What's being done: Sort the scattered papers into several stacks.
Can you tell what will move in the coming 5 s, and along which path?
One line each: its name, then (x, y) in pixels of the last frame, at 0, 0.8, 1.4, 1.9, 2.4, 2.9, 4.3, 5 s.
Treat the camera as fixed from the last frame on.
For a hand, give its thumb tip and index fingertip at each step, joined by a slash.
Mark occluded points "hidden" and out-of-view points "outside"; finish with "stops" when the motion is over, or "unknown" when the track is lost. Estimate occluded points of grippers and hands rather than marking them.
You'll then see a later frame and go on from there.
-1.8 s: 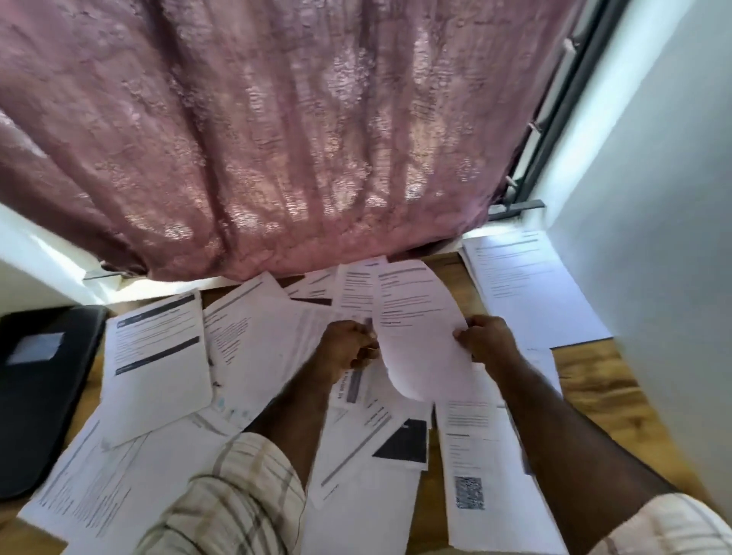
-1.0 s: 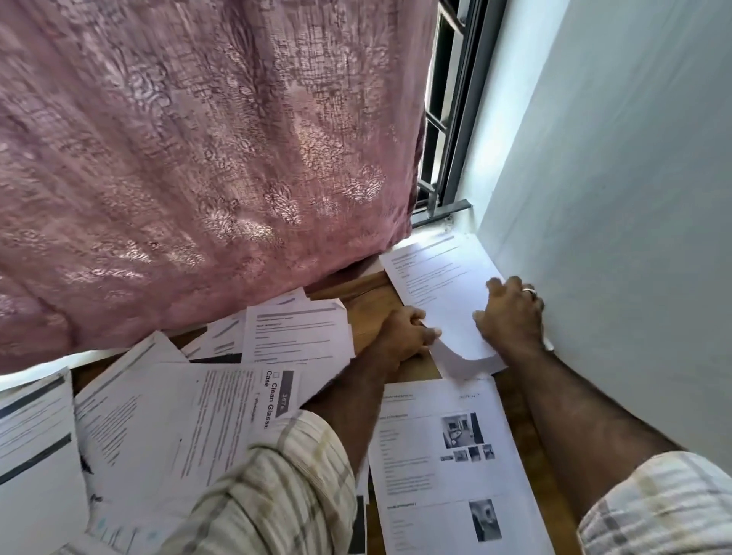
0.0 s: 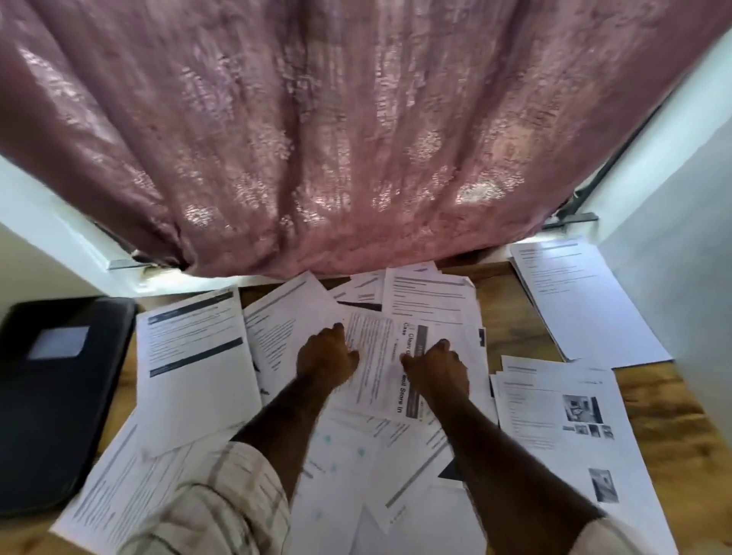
sheet with grey 'Clean Glasses' header: (366, 360) (358, 335) (234, 381) (212, 359) stops
white printed sheets with grey heading bars: hidden hidden hidden (213, 520) (213, 520) (227, 519) (298, 516) (264, 534)
left hand: (361, 348)/(338, 328) (321, 330)/(319, 325) (175, 435)/(167, 422) (154, 402)/(149, 385) (127, 464)/(120, 476) outside outside/(177, 545) outside/(208, 553)
right hand: (405, 354)/(429, 354) (405, 334)/(430, 294) (275, 400)/(286, 378) (240, 376)/(246, 351) (218, 471)/(252, 429) (280, 509)/(283, 499) outside outside

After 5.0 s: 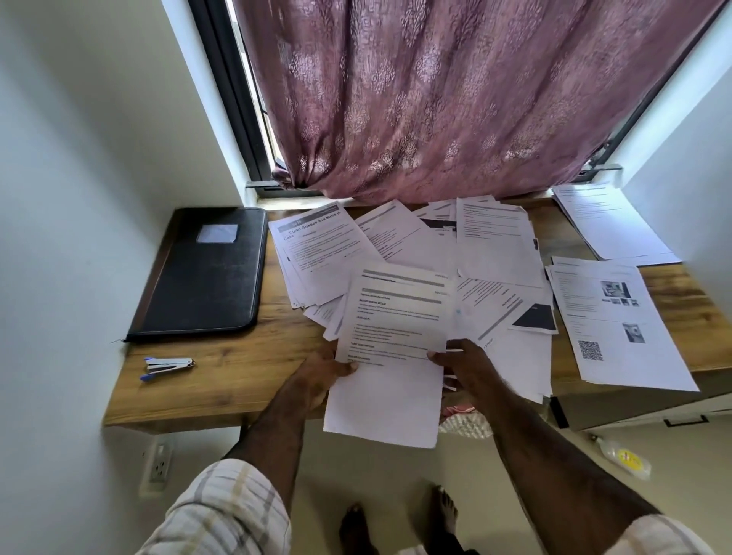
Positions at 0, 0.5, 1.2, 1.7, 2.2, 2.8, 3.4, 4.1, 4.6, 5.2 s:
white printed sheets with grey heading bars: (391, 352) (443, 310) (565, 263) (588, 236) (593, 232) stops
paper stack with QR code and photos: (615, 323) (615, 323) (615, 323) (615, 323) (615, 323) (615, 323) (598, 326) (661, 327) (670, 313) (672, 303)
left hand: (359, 371)/(361, 350) (424, 299)/(420, 304) (573, 244)/(559, 231) (596, 235)/(586, 221) (604, 238)/(587, 221) (541, 288)/(528, 286) (582, 333)/(564, 304) (619, 323)/(610, 304) (628, 333)/(611, 309) (513, 303)/(500, 305)
right hand: (427, 359)/(440, 352) (494, 304)/(499, 312) (627, 262)/(637, 253) (646, 241)/(651, 233) (632, 243)/(639, 238) (569, 298)/(571, 295) (643, 308)/(660, 314) (708, 331)/(703, 339) (680, 326)/(690, 342) (569, 317)/(574, 322)

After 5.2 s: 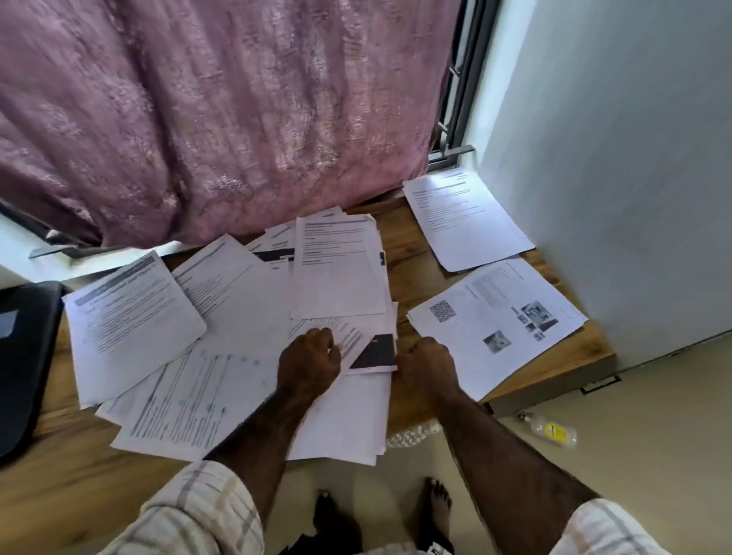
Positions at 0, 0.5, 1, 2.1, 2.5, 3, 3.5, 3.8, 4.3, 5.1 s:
black-banded sheet numbered 922: (376, 347) (378, 313) (377, 237) (155, 323) (113, 326) (126, 321) (121, 325) stops
black-banded sheet numbered 3675: hidden hidden hidden hidden hidden (253, 246) (253, 246) (253, 246) (251, 248) (246, 273)
left hand: (337, 349)/(328, 351) (319, 357)/(308, 351) (307, 275)/(327, 301) (140, 371)/(129, 360) (83, 349)/(65, 352) (145, 316)/(110, 306) (233, 289)/(225, 271) (240, 290)/(230, 272) (243, 268)/(234, 272) (221, 303)/(211, 300)
right hand: (400, 353)/(412, 353) (408, 319)/(412, 323) (428, 283)/(433, 275) (217, 330)/(220, 325) (159, 327)/(162, 326) (232, 286)/(232, 288) (254, 258)/(262, 241) (270, 269)/(280, 270) (257, 268)/(260, 269) (249, 277)/(256, 264)

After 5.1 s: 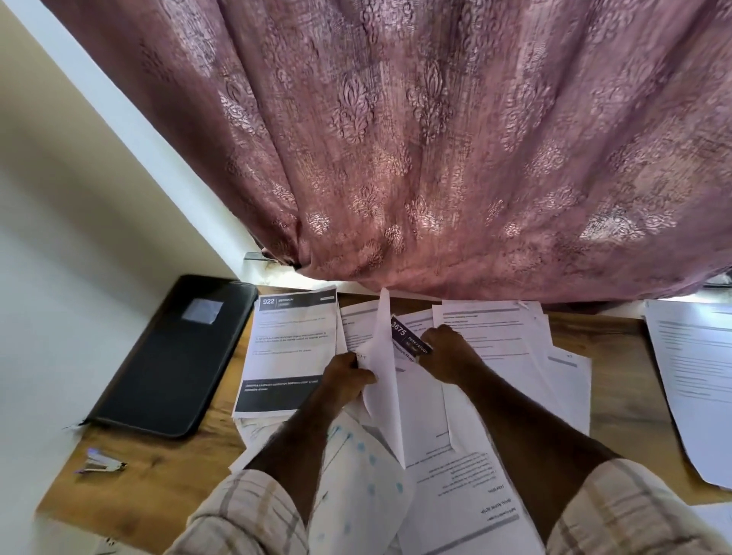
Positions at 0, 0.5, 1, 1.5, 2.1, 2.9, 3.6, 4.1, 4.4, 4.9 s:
black-banded sheet numbered 3675: (412, 349) (414, 337) (472, 343) (541, 357) (355, 289) (285, 349) stops
white text sheet with thin grey header: (380, 366) (376, 349) (404, 357) (406, 368) (387, 364) (364, 358) (364, 358) (389, 364) (411, 386) (370, 435)
white text sheet with grey heading bar: (463, 481) (463, 481) (463, 481) (463, 481) (463, 481) (463, 481) (463, 481) (463, 481) (463, 481) (463, 499)
left hand: (379, 379)/(370, 367) (390, 356)/(376, 353) (401, 330)/(393, 345) (464, 345)/(432, 307) (318, 306)/(325, 302) (258, 333)/(240, 324) (335, 400)/(336, 371) (349, 397)/(330, 364) (381, 395)/(381, 380) (334, 440)/(330, 412)
right hand: (415, 359)/(425, 344) (425, 335)/(431, 335) (509, 303)/(505, 300) (540, 282)/(521, 273) (394, 286)/(379, 259) (315, 376)/(334, 359) (401, 401)/(436, 395) (423, 385)/(436, 371) (456, 414)/(455, 406) (482, 471)/(509, 452)

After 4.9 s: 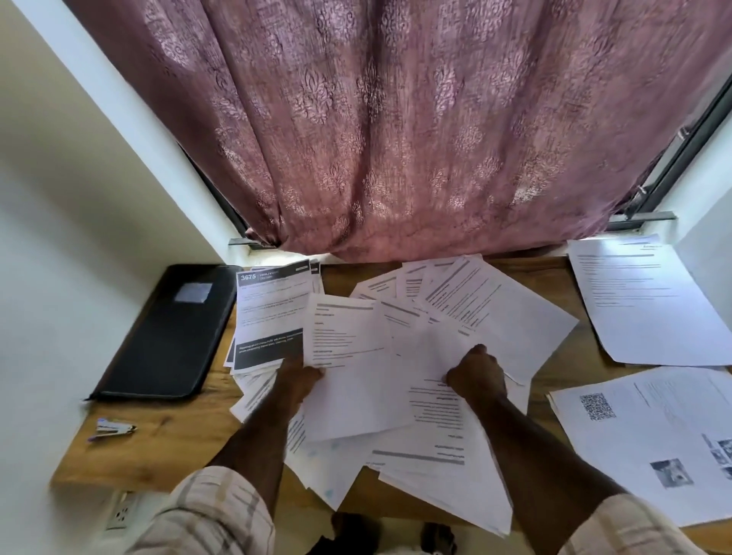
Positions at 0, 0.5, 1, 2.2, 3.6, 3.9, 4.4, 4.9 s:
white text sheet with thin grey header: (355, 366) (348, 368) (335, 379) (360, 349) (421, 346) (415, 315) (431, 292) (420, 328)
white text sheet with grey heading bar: (435, 400) (436, 338) (420, 374) (443, 409) (442, 423) (442, 411) (435, 379) hidden
left hand: (325, 373)/(319, 353) (320, 373)/(324, 350) (313, 389)/(316, 361) (349, 373)/(352, 355) (386, 329)/(384, 321) (378, 313)/(377, 312) (398, 295)/(396, 288) (398, 328)/(390, 316)
right hand: (447, 377)/(468, 362) (425, 288)/(421, 283) (400, 350)/(373, 340) (450, 370)/(472, 353) (451, 316)/(445, 312) (452, 306)/(451, 304) (478, 297)/(472, 280) (498, 304)/(525, 280)

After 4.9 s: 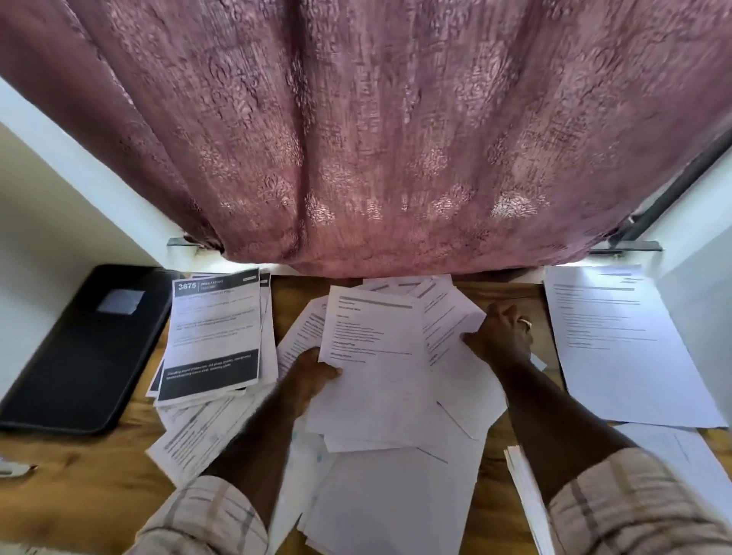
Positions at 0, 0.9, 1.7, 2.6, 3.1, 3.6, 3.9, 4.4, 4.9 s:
white text sheet with thin grey header: (372, 366) (357, 371) hidden hidden hidden hidden hidden hidden hidden
white printed text sheet: (463, 355) (462, 335) (311, 415) (259, 451) (254, 453) (252, 439) hidden hidden hidden
white printed text sheet: hidden hidden (243, 389) (243, 389) (243, 401) (195, 397) (208, 491) (246, 524) outside
white printed text sheet: hidden hidden hidden hidden hidden (362, 452) (359, 442) (354, 426) (300, 430)
left hand: (347, 364)/(341, 348) (319, 379)/(311, 338) (301, 400)/(291, 378) (235, 451)/(227, 429) (232, 452)/(230, 430) (239, 404)/(237, 392) (214, 408)/(233, 406) (247, 468)/(247, 448) (221, 465)/(229, 447)
right hand: (462, 340)/(494, 313) (514, 317)/(508, 295) (368, 400)/(376, 384) (370, 381)/(398, 364) (330, 381)/(340, 376) (358, 293)/(351, 269) (344, 379)/(346, 358) (375, 413)/(409, 402) (351, 405)/(367, 402)

